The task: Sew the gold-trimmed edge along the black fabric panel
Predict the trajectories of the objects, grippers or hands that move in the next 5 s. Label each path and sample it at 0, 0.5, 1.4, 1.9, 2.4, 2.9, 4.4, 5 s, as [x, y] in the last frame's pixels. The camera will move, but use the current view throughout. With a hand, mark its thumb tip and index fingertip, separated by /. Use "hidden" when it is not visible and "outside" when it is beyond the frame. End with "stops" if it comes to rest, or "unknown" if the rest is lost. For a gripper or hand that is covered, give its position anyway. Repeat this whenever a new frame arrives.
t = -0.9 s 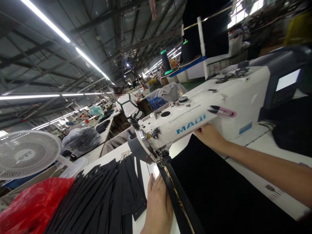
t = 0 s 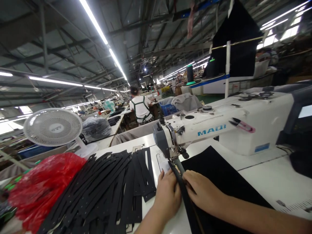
black fabric panel with gold zipper: [219, 195] [227, 204] [229, 205] [221, 203] [222, 201] [221, 186] [205, 163] [207, 164]
left hand: [178, 184]/[188, 176] [188, 187]/[186, 169] [179, 187]/[182, 171] [185, 191]/[186, 173] [188, 190]/[186, 172] [183, 191]/[186, 176] [175, 176]/[180, 170] [175, 183]/[181, 174]
right hand: [189, 185]/[185, 189] [207, 146]/[214, 152] [189, 176]/[181, 173] [189, 177]/[178, 167] [189, 177]/[178, 168] [199, 191]/[189, 186] [189, 182]/[182, 180] [180, 163]/[183, 167]

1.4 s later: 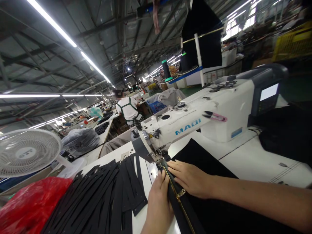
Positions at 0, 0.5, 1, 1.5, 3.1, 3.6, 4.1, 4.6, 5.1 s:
black fabric panel with gold zipper: [214, 201] [208, 201] [208, 199] [204, 185] [190, 161] [192, 162] [191, 160] [193, 161] [190, 163]
left hand: [169, 192]/[170, 174] [174, 195]/[173, 176] [176, 194]/[173, 175] [171, 197]/[173, 178] [164, 180]/[168, 172] [164, 189]/[169, 177] [166, 190]/[169, 178] [163, 189]/[168, 182] [167, 193]/[171, 191]
right hand: [175, 179]/[168, 177] [176, 180]/[166, 171] [176, 180]/[165, 172] [183, 196]/[175, 192] [175, 187]/[169, 186] [168, 166]/[171, 169] [169, 168]/[170, 168] [191, 147]/[199, 147] [195, 147]/[194, 146]

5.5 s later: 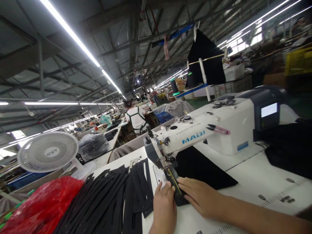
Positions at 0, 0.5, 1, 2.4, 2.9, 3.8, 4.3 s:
black fabric panel with gold zipper: [197, 169] [199, 166] [194, 162] [191, 164] [191, 165] [189, 159] [190, 160]
left hand: [169, 197]/[177, 188] [170, 190]/[178, 185] [167, 185]/[170, 182] [171, 198]/[179, 193] [169, 190]/[176, 188] [170, 181]/[172, 180] [170, 180]/[172, 180]
right hand: [188, 191]/[177, 183] [184, 198]/[177, 182] [185, 179]/[179, 171] [206, 159]/[212, 164] [186, 185]/[178, 183] [176, 177]/[171, 180] [177, 175]/[171, 177]

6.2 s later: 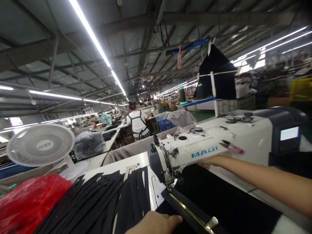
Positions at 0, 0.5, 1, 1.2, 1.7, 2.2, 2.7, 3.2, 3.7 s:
black fabric panel with gold zipper: [222, 205] [218, 217] [224, 223] outside outside [219, 231] [221, 231] [217, 226] outside
left hand: outside/[184, 229] [207, 232]/[199, 214] [171, 213]/[170, 193] [169, 200]/[174, 196] [171, 199]/[176, 198] [169, 197]/[174, 201] [168, 197]/[173, 196] [168, 196]/[173, 192] outside

